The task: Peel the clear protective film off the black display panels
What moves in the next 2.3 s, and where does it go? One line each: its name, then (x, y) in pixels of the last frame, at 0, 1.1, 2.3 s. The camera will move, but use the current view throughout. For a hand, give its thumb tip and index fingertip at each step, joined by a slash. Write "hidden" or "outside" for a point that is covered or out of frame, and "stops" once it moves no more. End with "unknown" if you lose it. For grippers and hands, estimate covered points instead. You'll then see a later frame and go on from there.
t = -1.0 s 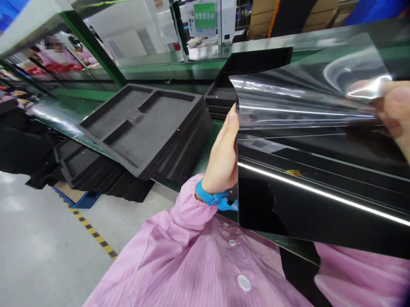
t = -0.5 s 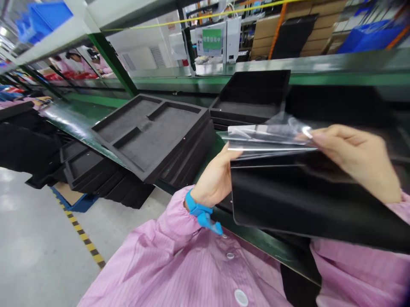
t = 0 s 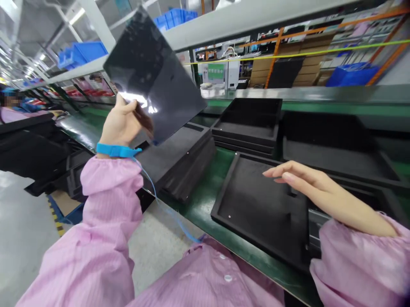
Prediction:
black display panel with clear film: (154, 78) (168, 147) (168, 147)
left hand: (137, 104)/(134, 87) (163, 184)/(157, 181) (270, 225)/(285, 215)
right hand: (279, 174)/(268, 176) (347, 171)/(337, 173) unknown

